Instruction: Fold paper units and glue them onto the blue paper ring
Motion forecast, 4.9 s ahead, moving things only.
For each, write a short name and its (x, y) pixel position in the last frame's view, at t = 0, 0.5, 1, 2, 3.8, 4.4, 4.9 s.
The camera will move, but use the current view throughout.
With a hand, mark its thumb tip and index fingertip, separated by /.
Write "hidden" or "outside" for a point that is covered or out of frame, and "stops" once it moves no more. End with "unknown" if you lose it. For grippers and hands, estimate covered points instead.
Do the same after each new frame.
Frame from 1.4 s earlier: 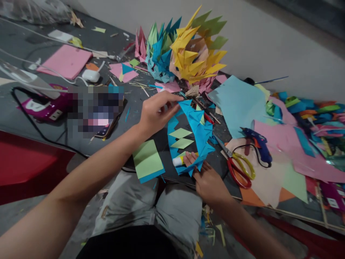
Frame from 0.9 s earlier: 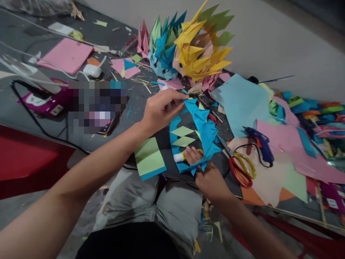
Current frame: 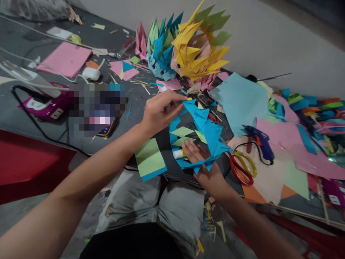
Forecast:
blue spiky paper ring: (204, 135) (201, 134) (199, 135) (199, 136) (192, 127) (204, 136) (208, 142)
yellow and white glue stick: (182, 153) (181, 152) (182, 155) hidden (227, 126) stops
dark blue hot glue gun: (262, 140) (262, 140) (262, 140) (262, 140) (282, 132) (225, 141) (204, 143)
left hand: (182, 105)/(185, 102) (181, 104)/(184, 101) (182, 105)/(185, 102) (184, 106)/(184, 97) (180, 99)/(179, 93) (184, 107)/(185, 103) (186, 113)/(189, 108)

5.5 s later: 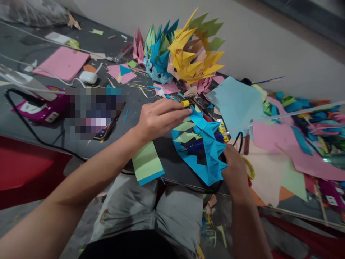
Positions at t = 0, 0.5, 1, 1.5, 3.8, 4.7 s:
blue spiky paper ring: (205, 147) (206, 146) (199, 140) (199, 138) (202, 142) (203, 142)
dark blue hot glue gun: (198, 145) (223, 141) (267, 138) (258, 145) stops
left hand: (184, 118)/(185, 114) (184, 118)/(188, 115) (182, 113)/(187, 107) (181, 111)/(185, 105) (184, 114)/(186, 110) (182, 114)/(186, 110)
right hand: (213, 154)/(212, 147) (222, 152)/(221, 147) (256, 146)/(260, 147) (198, 138)/(197, 138) (185, 142)/(181, 144) (187, 148)/(180, 147)

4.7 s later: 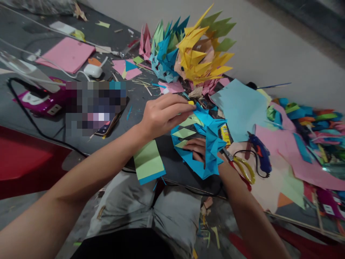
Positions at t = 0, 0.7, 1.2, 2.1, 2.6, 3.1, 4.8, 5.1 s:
yellow and white glue stick: (226, 134) (233, 127) (179, 142) (178, 144) (178, 145) hidden (187, 135) (230, 127)
left hand: (190, 114)/(194, 111) (191, 117)/(195, 113) (191, 118)/(194, 113) (191, 119)/(195, 114) (192, 119)/(195, 116) (191, 119)/(194, 116) (189, 116)/(194, 110) (190, 118)/(191, 102)
right hand: (190, 149)/(183, 148) (227, 130)/(229, 122) (185, 143)/(178, 139) (193, 151)/(177, 147) (192, 155)/(179, 153) unknown

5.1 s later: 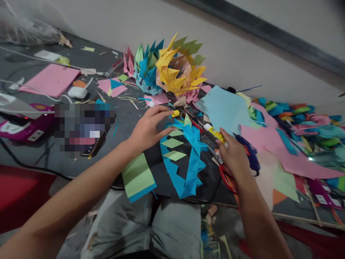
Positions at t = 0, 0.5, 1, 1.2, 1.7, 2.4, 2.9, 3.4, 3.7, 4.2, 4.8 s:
blue spiky paper ring: (189, 155) (187, 153) (190, 148) (192, 150) (194, 151) (195, 153) (195, 154) (191, 151) (188, 149) (185, 149) (185, 149)
dark blue hot glue gun: (250, 151) (247, 144) (261, 142) (247, 138) (207, 143) (189, 147) (208, 141) (259, 136) (248, 143) (248, 146) (248, 146)
green folded paper unit: (174, 155) (172, 150) (174, 140) (174, 141) (174, 140) (174, 141) (175, 142) (174, 140) (172, 138) stops
green folded paper unit: hidden hidden hidden hidden (188, 121) (188, 121) (188, 121) (188, 121) (188, 121) (188, 118) (196, 117)
left hand: (174, 129)/(173, 114) (170, 124)/(165, 126) (167, 122)/(171, 115) (169, 124)/(173, 118) (170, 126)/(175, 120) (171, 128)/(176, 123) (171, 128)/(176, 123) (169, 124)/(174, 119) (167, 122)/(172, 116) stops
right hand: (219, 140)/(219, 128) (245, 145)/(251, 147) (259, 149)/(255, 156) (243, 148)/(246, 147) (203, 155)/(206, 146) (201, 154)/(198, 145) (209, 151)/(208, 145) (246, 145)/(258, 143) (245, 144)/(246, 141) (188, 121)/(188, 123) (198, 123)/(197, 120)

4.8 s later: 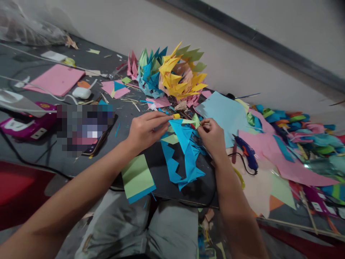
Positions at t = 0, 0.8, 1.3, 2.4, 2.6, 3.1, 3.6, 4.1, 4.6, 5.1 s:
green folded paper unit: (197, 122) (211, 131) (199, 146) (182, 170) (181, 172) (182, 169) (182, 168) (180, 170) (179, 166) hidden
right hand: (198, 127)/(197, 124) (217, 133)/(216, 125) (207, 151)/(203, 147) (192, 170)/(183, 164) (191, 173)/(183, 166) (190, 174)/(183, 170) (191, 169)/(187, 166) (194, 171)/(186, 165) (188, 172)/(185, 164) unknown

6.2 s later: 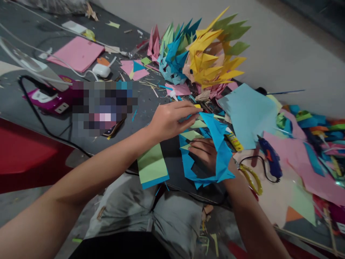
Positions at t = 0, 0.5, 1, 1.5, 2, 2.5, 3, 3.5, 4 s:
yellow and white glue stick: (234, 142) (234, 142) (234, 142) (234, 142) (235, 138) (200, 141) (185, 146) (184, 150) (182, 146)
green folded paper unit: (186, 147) (186, 147) (186, 147) (186, 145) (197, 146) (192, 147) hidden hidden hidden
right hand: (194, 155)/(187, 151) (193, 156)/(185, 150) (192, 154)/(184, 149) (192, 156)/(183, 147) (237, 137)/(235, 135) (216, 149)/(207, 139) (192, 148)/(185, 140) (193, 159)/(187, 147) (187, 149)/(183, 138)

